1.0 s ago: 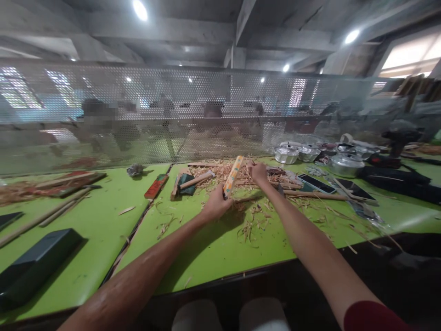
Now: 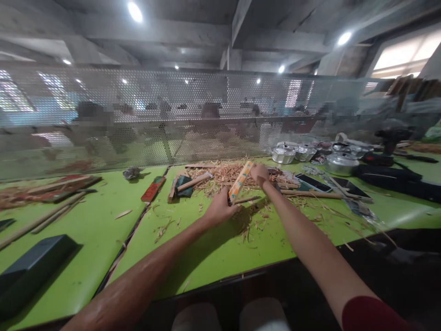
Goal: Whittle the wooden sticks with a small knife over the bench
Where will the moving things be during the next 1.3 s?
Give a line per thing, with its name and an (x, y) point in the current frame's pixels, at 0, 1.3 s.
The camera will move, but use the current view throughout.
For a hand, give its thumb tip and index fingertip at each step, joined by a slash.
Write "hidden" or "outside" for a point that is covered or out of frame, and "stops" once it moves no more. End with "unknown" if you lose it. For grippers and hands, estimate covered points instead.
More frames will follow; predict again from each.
flat wooden stick with colorful label: (240, 182) (220, 175)
small whittling knife: (253, 166) (235, 173)
left hand: (235, 205)/(232, 197) (222, 195)/(220, 190)
right hand: (252, 165)/(255, 172) (233, 174)/(235, 179)

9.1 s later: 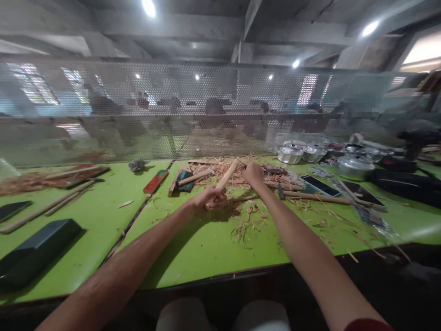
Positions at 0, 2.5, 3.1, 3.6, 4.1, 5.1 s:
flat wooden stick with colorful label: (225, 178) hidden (222, 183) (216, 182) (236, 191) (218, 176)
small whittling knife: (243, 165) (256, 169) (230, 174) (223, 184) (224, 182) (228, 178)
right hand: (242, 169)/(244, 171) (257, 170)/(259, 172) (233, 175)/(235, 175) (225, 183)/(227, 183) unknown

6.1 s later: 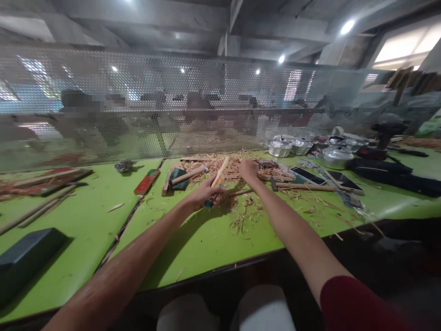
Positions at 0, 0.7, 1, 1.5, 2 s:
flat wooden stick with colorful label: (218, 177) (206, 172) (200, 168) (187, 167) (216, 176)
small whittling knife: (236, 163) (225, 167) (225, 168) (222, 166) (230, 161)
left hand: (230, 192)/(229, 182) (216, 178)/(212, 177) (205, 169)/(205, 172) (198, 165)/(199, 166) (216, 187)/(220, 170)
right hand: (245, 167)/(246, 168) (227, 168)/(226, 172) (226, 170)/(228, 176) (225, 167)/(227, 175) (225, 163)/(224, 172)

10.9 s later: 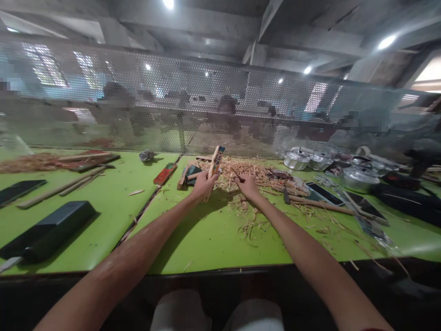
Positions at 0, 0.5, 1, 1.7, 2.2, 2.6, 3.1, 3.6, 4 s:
flat wooden stick with colorful label: (214, 166) (205, 174) (209, 180) (208, 171) (212, 168) (222, 177) (222, 175) (223, 176) (229, 175)
small whittling knife: hidden (234, 178) (232, 177) (232, 172) (235, 168) (231, 171) (230, 176) (235, 173) (255, 166)
left hand: (220, 174)/(215, 179) (210, 169)/(212, 175) (216, 164)/(216, 177) (211, 163)/(209, 166) (219, 171)/(216, 167) (219, 178)/(223, 171) (222, 179)/(224, 174) (229, 185)/(226, 182) (230, 189)/(230, 184)

